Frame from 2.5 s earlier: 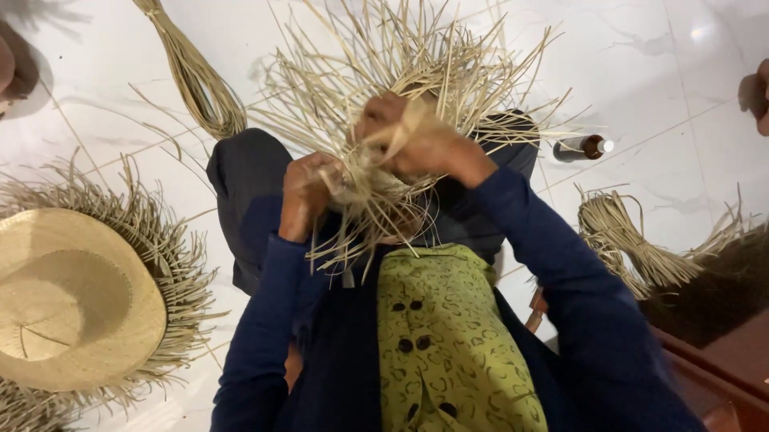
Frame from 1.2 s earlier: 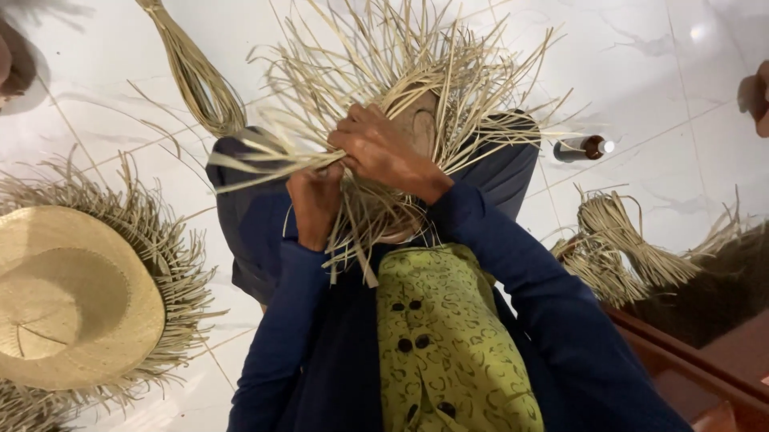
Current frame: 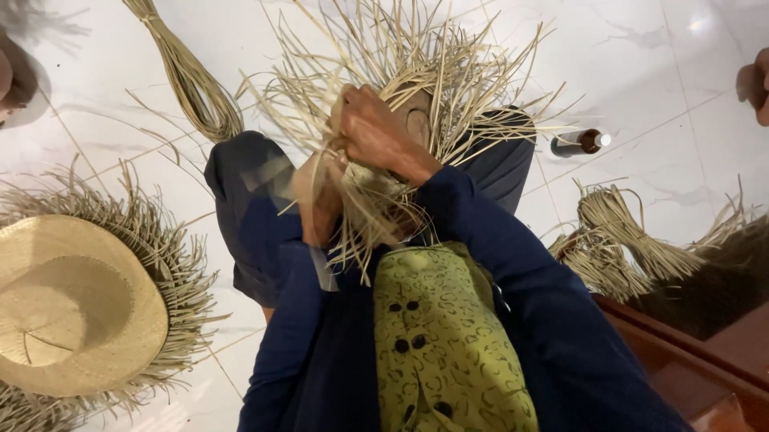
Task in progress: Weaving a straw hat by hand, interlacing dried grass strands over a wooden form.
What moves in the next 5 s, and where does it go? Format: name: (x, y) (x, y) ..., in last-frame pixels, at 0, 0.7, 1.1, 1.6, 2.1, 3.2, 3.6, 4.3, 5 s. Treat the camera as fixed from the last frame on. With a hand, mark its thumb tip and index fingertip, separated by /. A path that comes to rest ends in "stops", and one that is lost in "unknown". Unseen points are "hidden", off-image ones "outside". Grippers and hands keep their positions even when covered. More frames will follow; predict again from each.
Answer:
partly woven straw hat on wooden form: (387, 132) (388, 132) (394, 130) (396, 132) (396, 131) (403, 135) stops
left hand: (347, 157)/(337, 177) (347, 155)/(345, 159) (341, 158)/(343, 166) (348, 153)/(337, 178) (349, 155)/(346, 154) (353, 146)/(354, 152) (362, 139)/(354, 151) (364, 144)/(351, 160) (361, 146)/(349, 141)
right hand: (325, 152)/(340, 137) (338, 121)/(349, 130) (341, 158)/(359, 150) (341, 138)/(356, 140) (346, 146)/(362, 133) (362, 149)/(374, 152) (350, 134)/(365, 131) (347, 129)/(361, 136) (364, 143)/(374, 136)

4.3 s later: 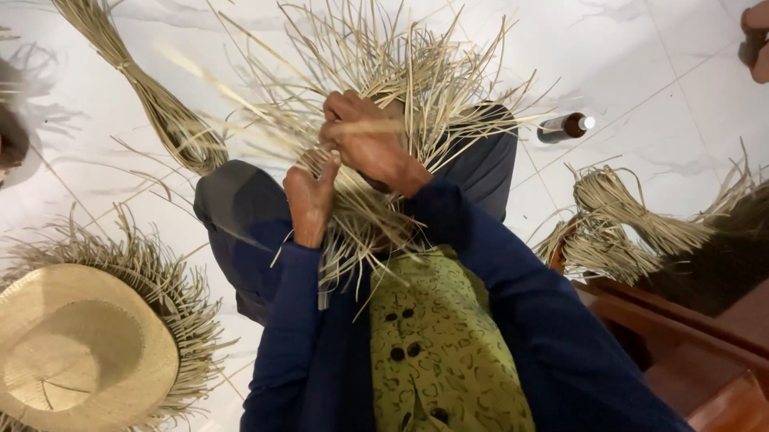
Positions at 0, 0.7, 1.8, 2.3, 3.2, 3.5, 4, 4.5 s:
left hand: (340, 153)/(330, 170) (338, 156)/(326, 151) (342, 152)/(329, 162) (341, 151)/(331, 159) (343, 151)/(326, 153) (338, 155)/(333, 163) (335, 151)/(333, 160) (331, 143)/(324, 162)
right hand: (322, 140)/(337, 146) (341, 152)/(350, 144) (342, 163)/(341, 166) (328, 154)/(345, 147) (343, 167)/(342, 167) (323, 132)/(327, 133) (332, 148)/(344, 148) (370, 184)/(378, 188)

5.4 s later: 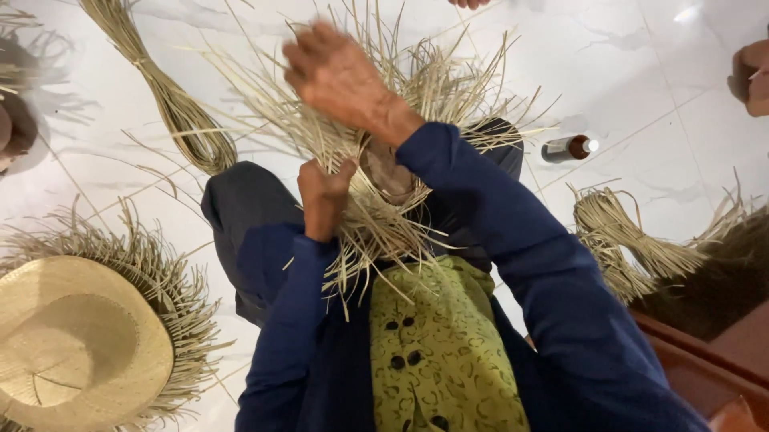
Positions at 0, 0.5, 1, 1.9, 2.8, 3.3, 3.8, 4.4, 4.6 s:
left hand: (350, 163)/(338, 175) (349, 151)/(338, 166) (332, 153)/(307, 158) (316, 197)/(319, 192) (320, 208)/(313, 191) (313, 193)/(323, 189) (313, 192)/(316, 203) (327, 187)/(327, 189) (323, 180)/(322, 181)
right hand: (306, 71)/(307, 69) (347, 153)/(352, 149) (307, 203)/(289, 187) (312, 270)/(291, 269) (311, 182)/(310, 180) (316, 186)/(331, 183) (320, 190)/(337, 180) (322, 177)/(339, 173) (324, 172)/(320, 170)

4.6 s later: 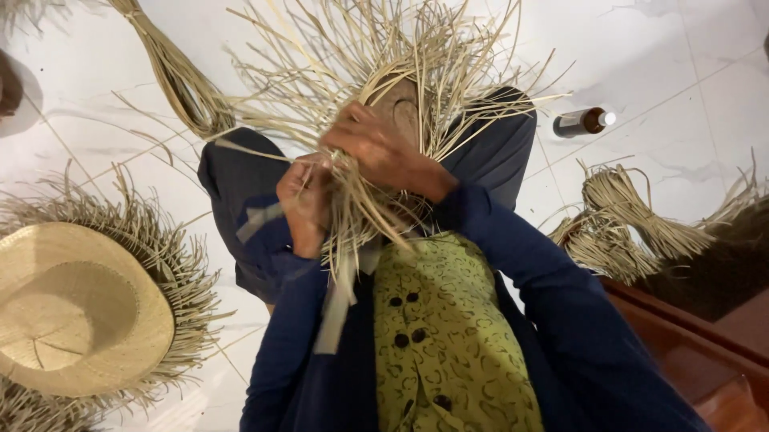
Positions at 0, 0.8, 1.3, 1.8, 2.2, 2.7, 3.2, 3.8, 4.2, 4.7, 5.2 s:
left hand: (331, 160)/(331, 162) (336, 161)/(333, 162) (337, 151)/(331, 154) (333, 157)/(329, 158) (339, 156)/(334, 161) (341, 153)/(337, 157) (337, 153)/(335, 154) (340, 149)/(340, 146) (345, 146)/(337, 143) (350, 145)/(341, 151) (348, 142)/(336, 139)
right hand: (332, 152)/(328, 150) (335, 159)/(348, 139) (327, 152)/(344, 137) (338, 150)/(347, 153) (331, 139)/(328, 126) (333, 153)/(347, 142) (349, 145)/(347, 147) (338, 143)/(357, 138) (330, 137)/(345, 133) (344, 143)/(357, 141) (342, 146)/(354, 132)

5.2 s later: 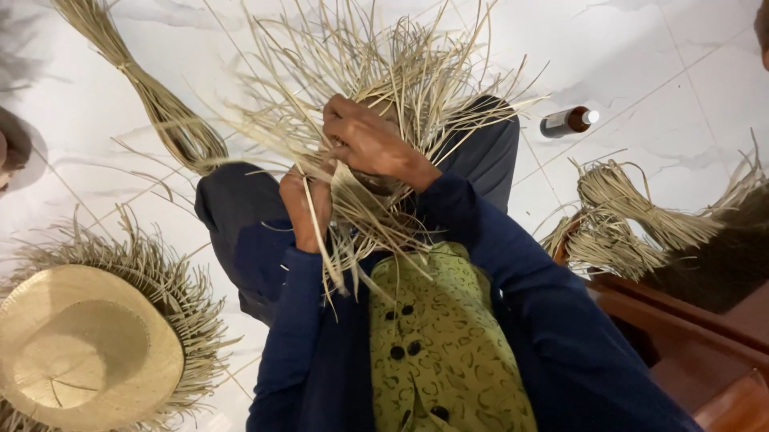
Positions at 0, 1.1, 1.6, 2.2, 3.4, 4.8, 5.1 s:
partly woven straw hat on wooden form: (376, 137) (376, 140) (376, 140) (377, 143) (369, 145) (370, 141) (357, 142)
left hand: (332, 156)/(322, 155) (333, 153)/(333, 160) (329, 153)/(333, 158) (332, 145)/(333, 155) (288, 159)/(295, 157) (304, 163)/(308, 140) (290, 212)/(286, 177)
right hand: (327, 161)/(338, 146) (329, 146)/(347, 144) (331, 150)/(338, 141) (331, 153)/(347, 147) (440, 174)/(414, 193) (399, 84)/(407, 57) (418, 97)/(409, 84)

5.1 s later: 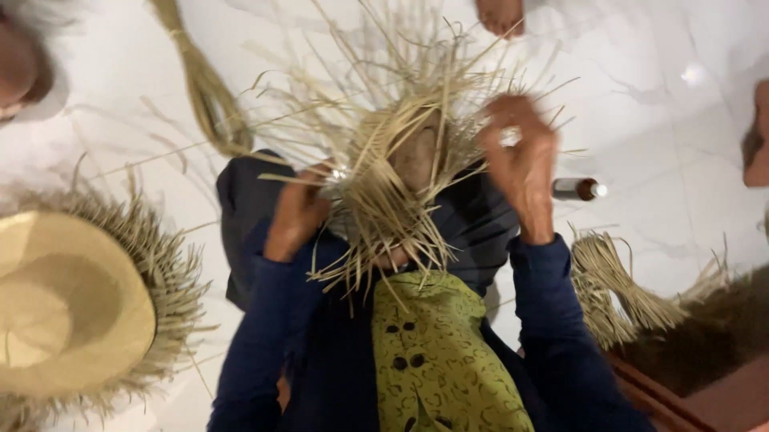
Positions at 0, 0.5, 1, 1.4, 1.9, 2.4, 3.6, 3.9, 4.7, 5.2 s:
single dried grass strand: hidden hidden hidden hidden (257, 174) (301, 231) (509, 195) (501, 190) (474, 181) hidden
left hand: (326, 203)/(333, 170) (220, 178)/(223, 171) (239, 144)/(235, 144) (240, 141)/(239, 143) (261, 186)/(253, 189) (345, 298)/(363, 293) (368, 214)/(354, 206) (395, 210)/(385, 181) (252, 173)/(264, 172) (110, 169)/(119, 168)
right hand: (489, 129)/(484, 116) (409, 77)/(390, 95) (465, 101)/(447, 88) (422, 151)/(412, 143) (326, 245)/(296, 229) (367, 302)/(345, 296) (460, 205)/(447, 190) (402, 212)/(398, 209) (740, 219)/(741, 192) unknown

